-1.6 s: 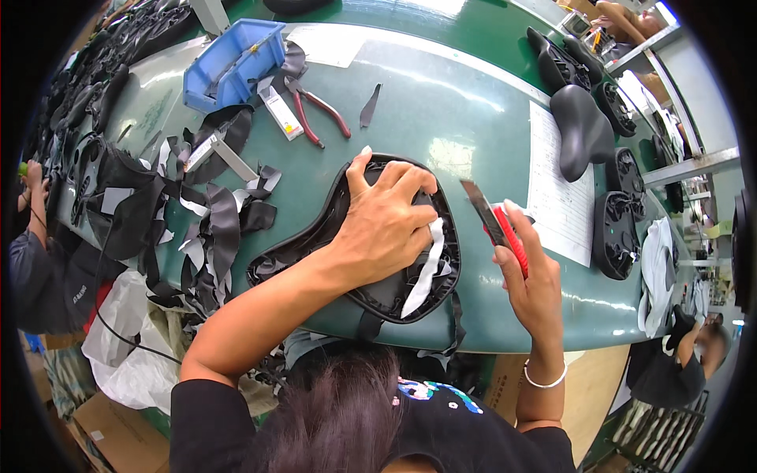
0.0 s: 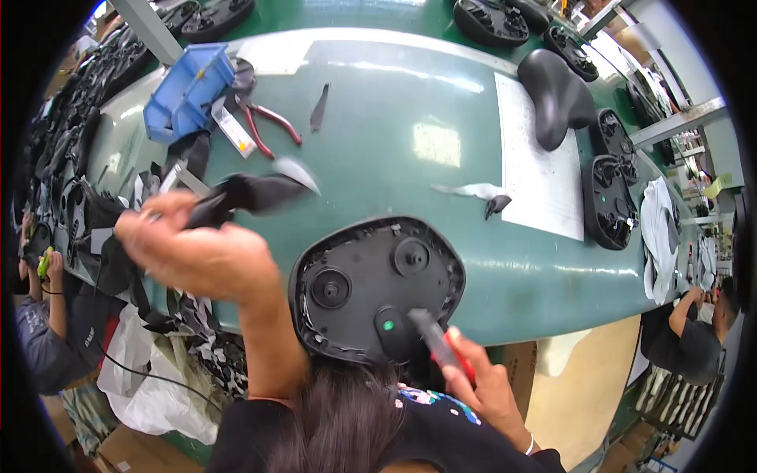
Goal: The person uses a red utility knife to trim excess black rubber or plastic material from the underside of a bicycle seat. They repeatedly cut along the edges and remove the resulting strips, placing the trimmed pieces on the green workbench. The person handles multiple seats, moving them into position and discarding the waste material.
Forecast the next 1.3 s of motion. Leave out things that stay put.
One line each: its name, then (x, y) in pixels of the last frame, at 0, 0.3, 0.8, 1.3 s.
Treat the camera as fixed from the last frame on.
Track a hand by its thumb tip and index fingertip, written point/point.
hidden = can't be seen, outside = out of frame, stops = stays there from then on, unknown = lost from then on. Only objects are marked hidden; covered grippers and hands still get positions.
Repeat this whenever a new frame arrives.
red utility knife: (445, 346) (464, 269) (553, 23) (524, 15)
black bicycle seat with green sticker: (376, 291) (371, 287) outside outside
black bicycle seat: (490, 20) (490, 20) (490, 20) outside
long black trimmed strip: (248, 195) (258, 168) hidden hidden
left hand: (130, 210)/(175, 217) (358, 238)/(342, 226) (417, 15)/(398, 12) (431, 18)/(422, 14)
right hand: (447, 373)/(455, 330) (454, 288)/(471, 243) (536, 26)/(543, 25) (518, 1)/(524, 3)

